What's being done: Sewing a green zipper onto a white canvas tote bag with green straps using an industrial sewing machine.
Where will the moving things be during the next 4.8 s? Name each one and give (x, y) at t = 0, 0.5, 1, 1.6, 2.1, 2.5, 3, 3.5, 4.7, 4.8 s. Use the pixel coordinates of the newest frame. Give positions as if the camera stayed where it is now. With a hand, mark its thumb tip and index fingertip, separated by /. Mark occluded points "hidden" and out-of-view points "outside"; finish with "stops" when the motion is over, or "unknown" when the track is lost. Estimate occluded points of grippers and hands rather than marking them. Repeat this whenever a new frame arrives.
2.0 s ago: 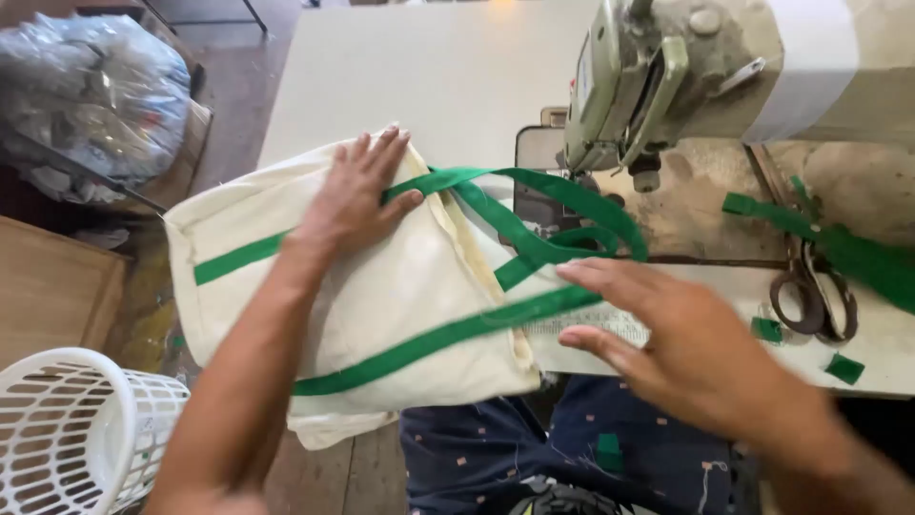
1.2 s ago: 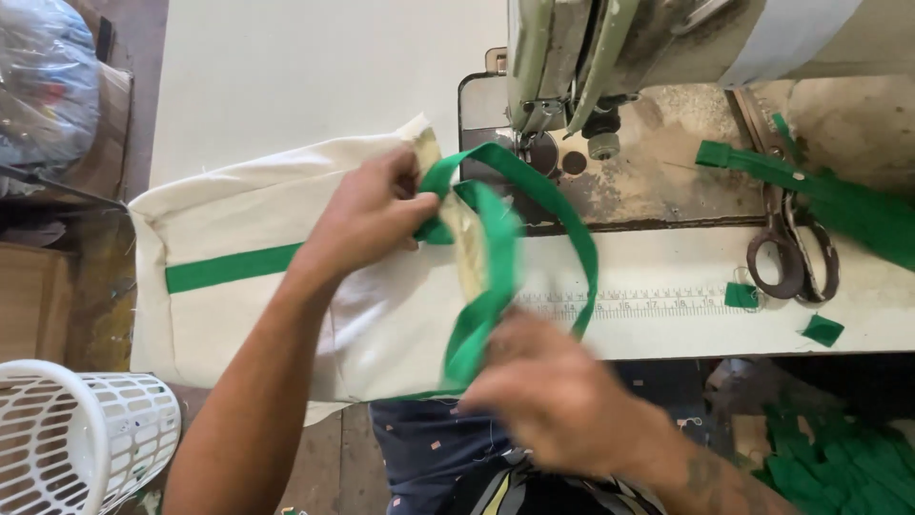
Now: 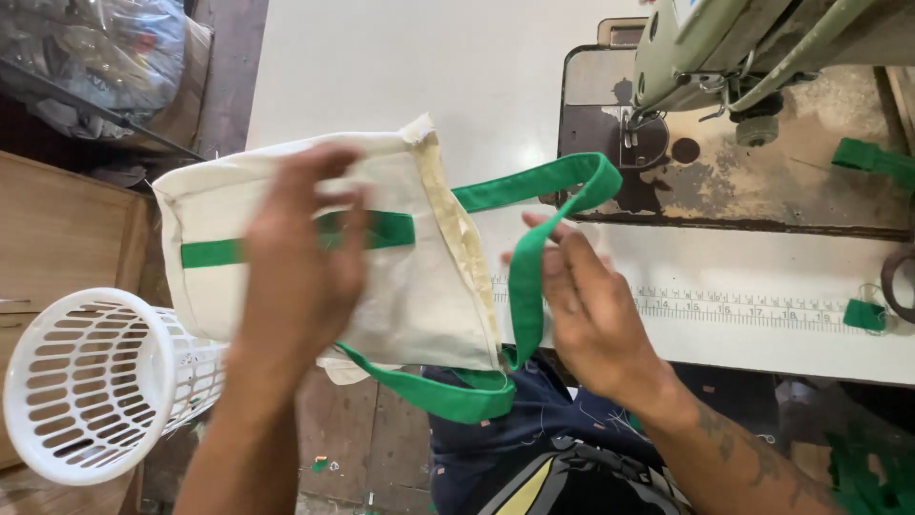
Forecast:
white canvas tote bag with green straps: (357, 265) (457, 279) (471, 338) (412, 222) (515, 209) (488, 229) (487, 224) (490, 242) (436, 250) (433, 238)
left hand: (363, 195)/(352, 159) (427, 213)/(485, 170) (387, 306)/(366, 252) (404, 66)/(410, 62) (499, 41)/(569, 28) (501, 158)/(483, 183) (495, 65)/(608, 12) (555, 165)/(585, 107) (493, 170)/(546, 141) (488, 141)/(534, 116)
right hand: (544, 252)/(520, 221) (703, 339)/(707, 321) (539, 338)/(572, 245) (585, 249)/(658, 160) (603, 264)/(663, 208) (622, 262)/(655, 226) (616, 278)/(649, 274) (621, 312)/(646, 264) (791, 170)/(803, 179) (797, 154)/(809, 153)

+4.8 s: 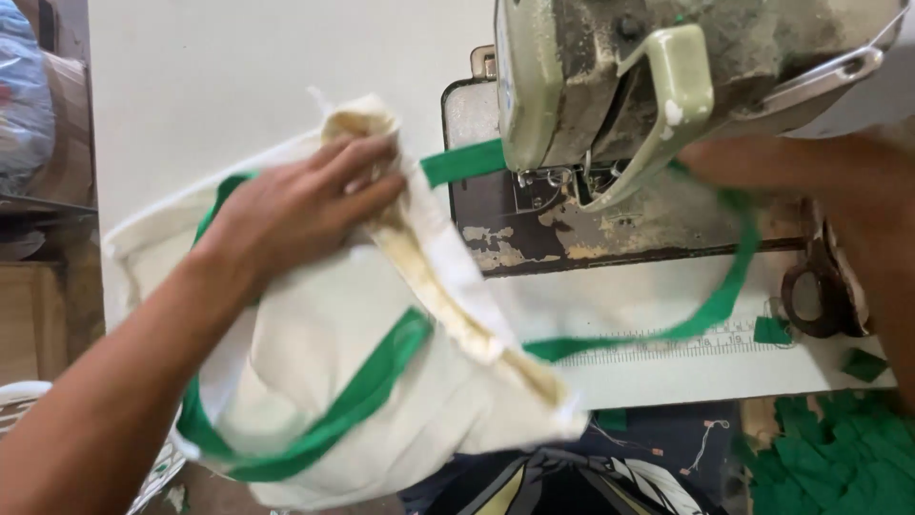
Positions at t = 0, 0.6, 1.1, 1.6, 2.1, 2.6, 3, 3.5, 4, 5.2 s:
white canvas tote bag with green straps: (336, 315) (380, 323) (366, 292) (358, 317) (377, 308) (377, 324) (359, 319) (354, 323) (350, 334) (379, 332)
left hand: (368, 209)/(408, 179) (451, 218)/(479, 233) (443, 294)/(505, 280) (407, 210)/(485, 162) (435, 206)/(479, 199) (441, 210)/(469, 176) (499, 295)/(502, 203) (499, 308)/(525, 220) (376, 278)/(408, 253) (471, 179)/(499, 168)
right hand: (696, 154)/(710, 144) (516, 312)/(505, 254) (497, 342)/(492, 253) (491, 363)/(472, 269) (503, 373)/(475, 269) (505, 388)/(480, 279) (531, 438)/(490, 346) (529, 405)/(512, 350) (444, 359)/(496, 310) (545, 334)/(578, 320)

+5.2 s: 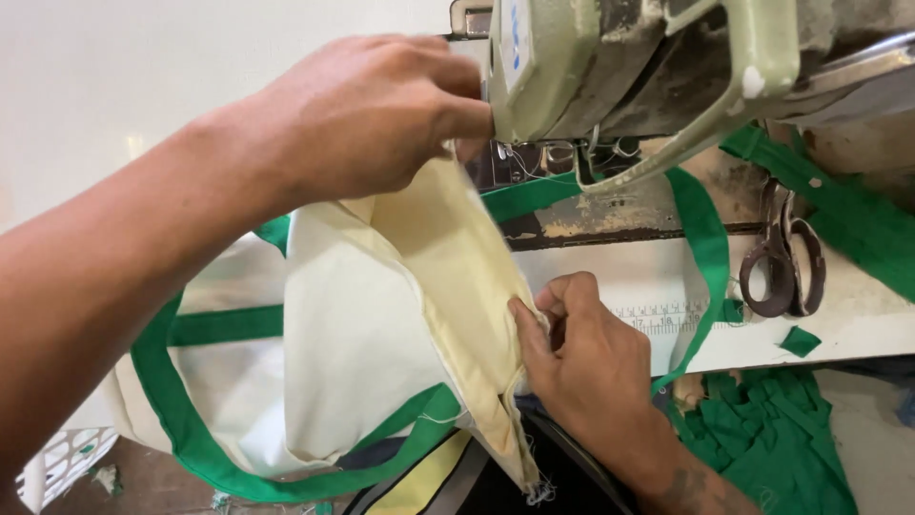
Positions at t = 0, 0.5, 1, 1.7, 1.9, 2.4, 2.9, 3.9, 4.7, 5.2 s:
white canvas tote bag with green straps: (343, 315) (355, 308) (346, 311) (355, 302) (352, 300) (336, 307) (335, 319) (364, 274) (415, 258) (432, 265)
green zipper strip: (851, 215) (851, 215) (851, 215) (851, 215) (851, 215) (851, 215) (851, 215) (851, 215) (851, 215) (904, 226)
left hand: (449, 152)/(480, 143) (445, 158)/(479, 145) (472, 173)/(477, 145) (465, 184)/(497, 159) (462, 188)/(491, 171) (434, 214)/(469, 202) (412, 211)/(450, 195) (520, 202)/(462, 21) (466, 289)/(467, 185) (457, 376)/(474, 297)
right hand: (517, 317)/(550, 304) (507, 330)/(500, 283) (492, 313)/(515, 286) (500, 306)/(515, 298) (500, 304)/(514, 296) (485, 322)/(485, 312) (484, 350)/(469, 308) (501, 275)/(510, 183) (689, 242)/(725, 186) (892, 238)/outside

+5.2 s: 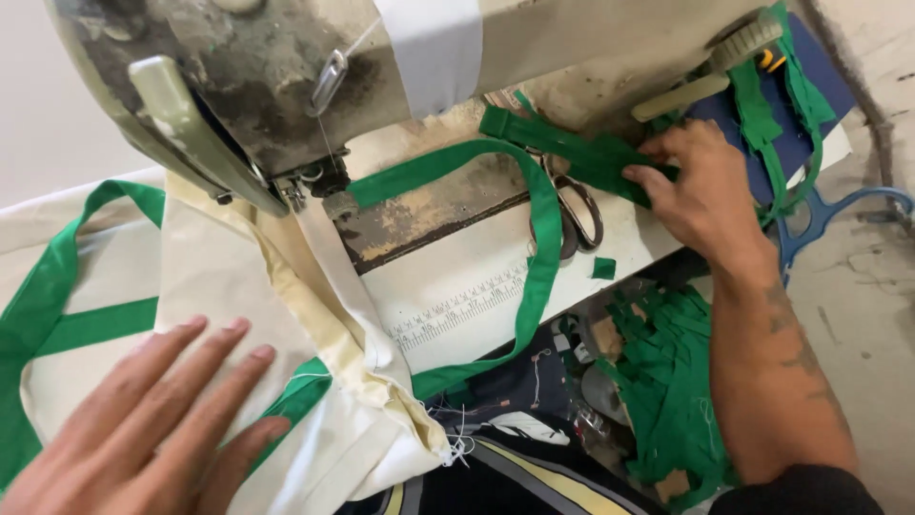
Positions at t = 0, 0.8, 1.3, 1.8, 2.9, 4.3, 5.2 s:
white canvas tote bag with green straps: (214, 336) (105, 425) (162, 394) (168, 371) (148, 343) (151, 350) (151, 360)
green zipper strip: (622, 164) (340, 360) (297, 306) (323, 318) (327, 305) stops
left hand: (280, 426)/(263, 349) (272, 311)/(292, 342) (202, 258)/(202, 241) (304, 294)/(287, 252) (320, 300)/(283, 219) (329, 292)/(288, 225) (325, 296)/(297, 231)
right hand: (630, 174)/(647, 154) (379, 403)/(349, 275) (330, 319)/(295, 314) (367, 303)/(368, 286) (338, 274)/(316, 226) (355, 287)/(328, 233) (373, 293)/(331, 242)

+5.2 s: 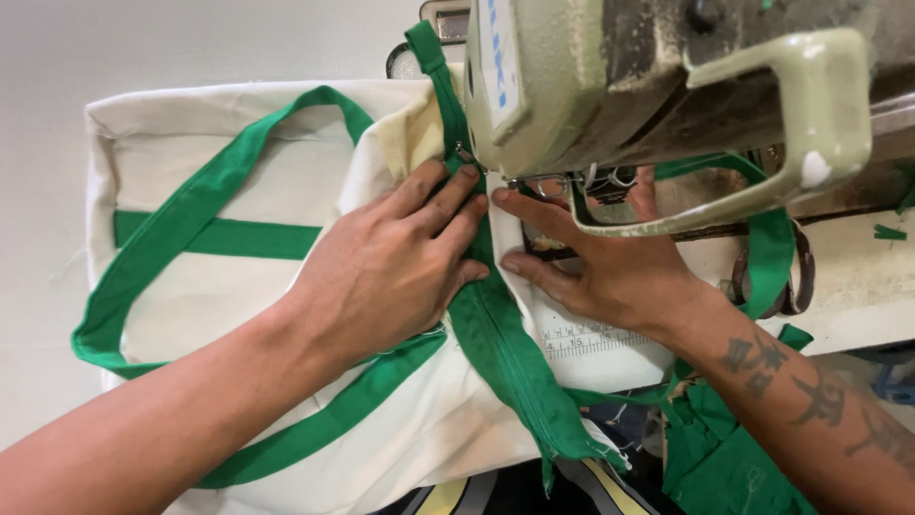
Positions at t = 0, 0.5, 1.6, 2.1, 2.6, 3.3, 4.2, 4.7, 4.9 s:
right hand: (520, 278)/(502, 213) (512, 264)/(498, 192) (500, 273)/(504, 158) (509, 245)/(503, 156) (539, 251)/(574, 157) (514, 295)/(511, 205) (513, 298)/(506, 205) (518, 298)/(513, 201) (554, 298)/(570, 203)

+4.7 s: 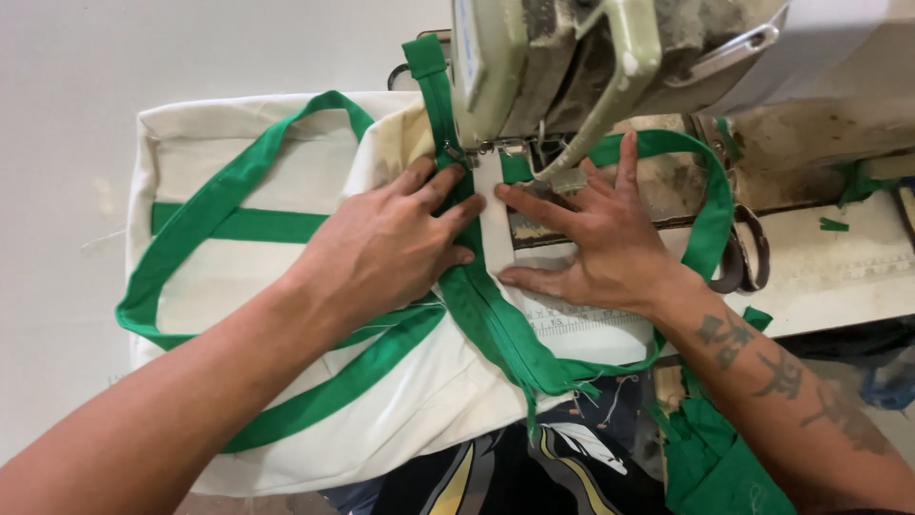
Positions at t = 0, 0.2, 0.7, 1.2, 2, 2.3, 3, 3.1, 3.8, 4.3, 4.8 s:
green zipper strip: (466, 265) (471, 260) (468, 266) (506, 333) stops
large metal scissors: (738, 229) (738, 229) (738, 229) (738, 229) (738, 229) (738, 229) (738, 229) (738, 229) (738, 229) (772, 255) (829, 419)
white sewing thread: hidden hidden (460, 179) (412, 240) (498, 251) (525, 255) (517, 270) (512, 282) (514, 285) (517, 289) (577, 297)
left hand: (476, 257)/(484, 190) (475, 258)/(483, 198) (475, 256)/(484, 193) (509, 296)/(405, 253) (461, 166)/(452, 166) (461, 311)/(451, 328) (511, 155)/(531, 204) (524, 152)/(523, 229) (588, 447)/(586, 437) (446, 281)/(473, 261) (538, 270)/(521, 298)
right hand: (508, 284)/(501, 192) (539, 279)/(548, 192) (856, 210)/(903, 166) outside (609, 290)/(586, 253) (593, 275)/(533, 204) (549, 306)/(524, 295) (533, 318)/(507, 299) (683, 512)/(641, 495) (769, 310)/(794, 261) outside/(851, 410)

